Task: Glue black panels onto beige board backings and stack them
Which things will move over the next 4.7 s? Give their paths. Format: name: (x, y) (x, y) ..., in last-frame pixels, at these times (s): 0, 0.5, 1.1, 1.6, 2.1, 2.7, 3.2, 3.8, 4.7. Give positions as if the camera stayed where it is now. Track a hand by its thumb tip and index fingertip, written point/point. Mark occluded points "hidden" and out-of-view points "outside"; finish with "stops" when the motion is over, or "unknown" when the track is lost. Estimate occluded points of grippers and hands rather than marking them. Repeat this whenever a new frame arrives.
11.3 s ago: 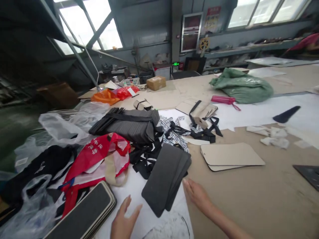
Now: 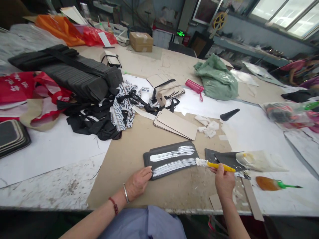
yellow-handled glue brush: (215, 166) (189, 165) (183, 168) (183, 169) (183, 169) (177, 163) (206, 156) (175, 179) (166, 165)
left hand: (144, 178)/(153, 177) (145, 176)/(147, 172) (145, 167)/(148, 155) (142, 162)/(149, 154) (149, 158)/(150, 161) (147, 161)/(149, 165) (145, 162)/(146, 166) (146, 165)/(147, 167) (145, 168)/(147, 172)
right hand: (222, 164)/(219, 166) (195, 163)/(192, 164) (189, 167)/(187, 169) (190, 167)/(187, 169) (190, 167)/(187, 169) (182, 161)/(181, 162) (210, 155)/(207, 156) (177, 183)/(175, 177) (177, 164)/(176, 162)

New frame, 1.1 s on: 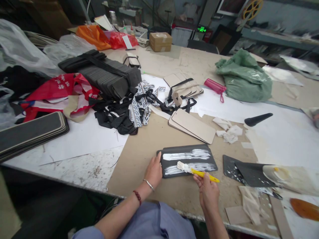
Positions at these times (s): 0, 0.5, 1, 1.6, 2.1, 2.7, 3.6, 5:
yellow-handled glue brush: (197, 173) (198, 173) (198, 173) (191, 165) (226, 163) (190, 182) (181, 166) (178, 176)
black rounded panel: (188, 161) (189, 161) (190, 161) (189, 162) (186, 165) (186, 166) stops
left hand: (158, 165)/(162, 154) (156, 159)/(163, 153) (163, 156)/(164, 159) (161, 159)/(162, 163) (159, 160)/(160, 164) (160, 163)/(161, 165) (158, 166)/(160, 169) (159, 166)/(160, 169)
right hand: (205, 172)/(202, 174) (206, 172)/(202, 174) (206, 172)/(202, 174) (198, 165)/(196, 165) (231, 163)/(227, 164) (192, 187)/(189, 180) (193, 167)/(191, 164) (188, 177)/(187, 173)

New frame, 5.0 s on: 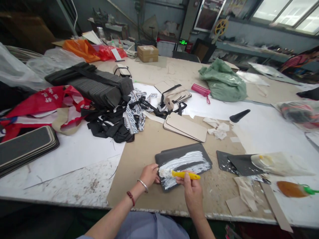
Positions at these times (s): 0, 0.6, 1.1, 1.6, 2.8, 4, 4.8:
yellow-handled glue brush: (179, 175) (221, 169) hidden hidden (225, 154) (234, 168) (207, 156)
black rounded panel: (184, 167) (183, 173) (159, 151) (98, 140) (109, 138) stops
left hand: (159, 169)/(161, 172) (156, 168)/(156, 169) (136, 159)/(137, 159) (79, 161)/(77, 161) (168, 180)/(172, 174) (160, 175)/(169, 173) (165, 178)/(170, 173)
right hand: (189, 174)/(187, 171) (225, 167)/(221, 167) unknown

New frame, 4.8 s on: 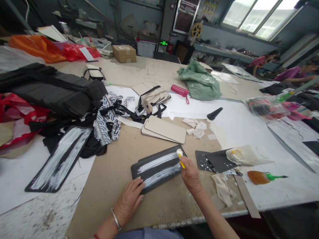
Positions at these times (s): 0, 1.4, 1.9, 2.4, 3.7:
yellow-handled glue brush: (181, 161) (154, 181) (158, 182) (161, 182) (197, 165)
black rounded panel: (160, 170) (162, 168) (182, 161) (165, 170) (163, 171)
left hand: (139, 193)/(146, 185) (127, 177)/(134, 168) (237, 171)/(234, 167) (148, 170)/(147, 173) (140, 178)/(137, 180)
right hand: (183, 164)/(179, 157) (155, 190)/(149, 181) unknown

